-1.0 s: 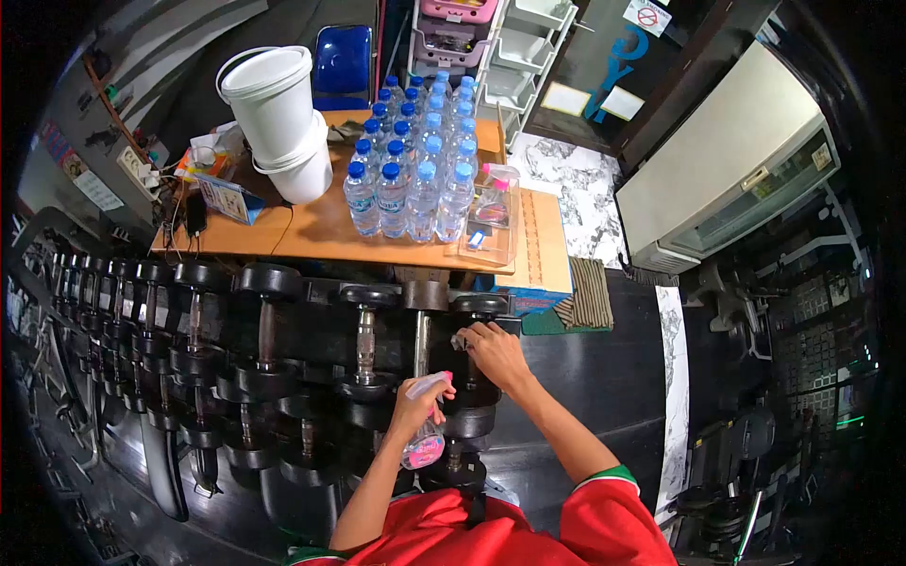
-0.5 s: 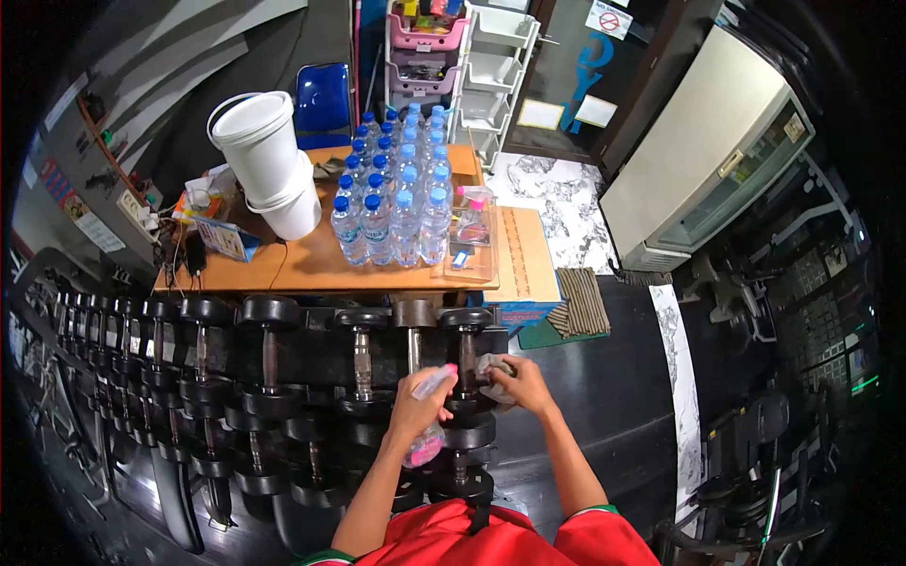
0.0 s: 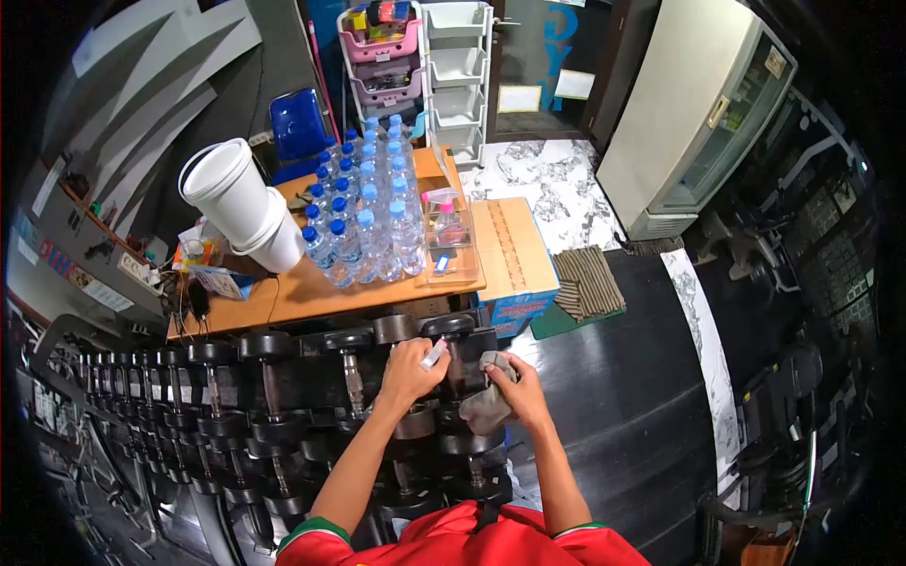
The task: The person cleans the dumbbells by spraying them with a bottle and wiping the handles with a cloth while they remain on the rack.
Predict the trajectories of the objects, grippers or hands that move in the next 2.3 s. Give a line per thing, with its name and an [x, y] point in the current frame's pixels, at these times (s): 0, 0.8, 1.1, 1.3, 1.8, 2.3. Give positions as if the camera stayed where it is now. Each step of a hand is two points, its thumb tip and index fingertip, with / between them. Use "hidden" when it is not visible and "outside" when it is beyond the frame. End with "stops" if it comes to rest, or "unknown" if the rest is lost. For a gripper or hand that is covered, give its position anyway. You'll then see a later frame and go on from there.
clear spray bottle with pink nozzle: [423, 371] [420, 428] [426, 431] [426, 431] [424, 430] [419, 430]
gray cleaning cloth: [488, 396] [472, 341] [471, 339] [480, 339] [429, 339] [430, 339]
left hand: [446, 352]/[431, 359] [422, 374]/[432, 376] [421, 380]/[430, 394] [418, 379]/[429, 395] [416, 381]/[429, 378] [412, 380]/[427, 382]
right hand: [492, 368]/[490, 361] [466, 345]/[479, 332] [466, 345]/[479, 332] [472, 346]/[484, 335] [435, 343]/[430, 336] [432, 346]/[427, 339]

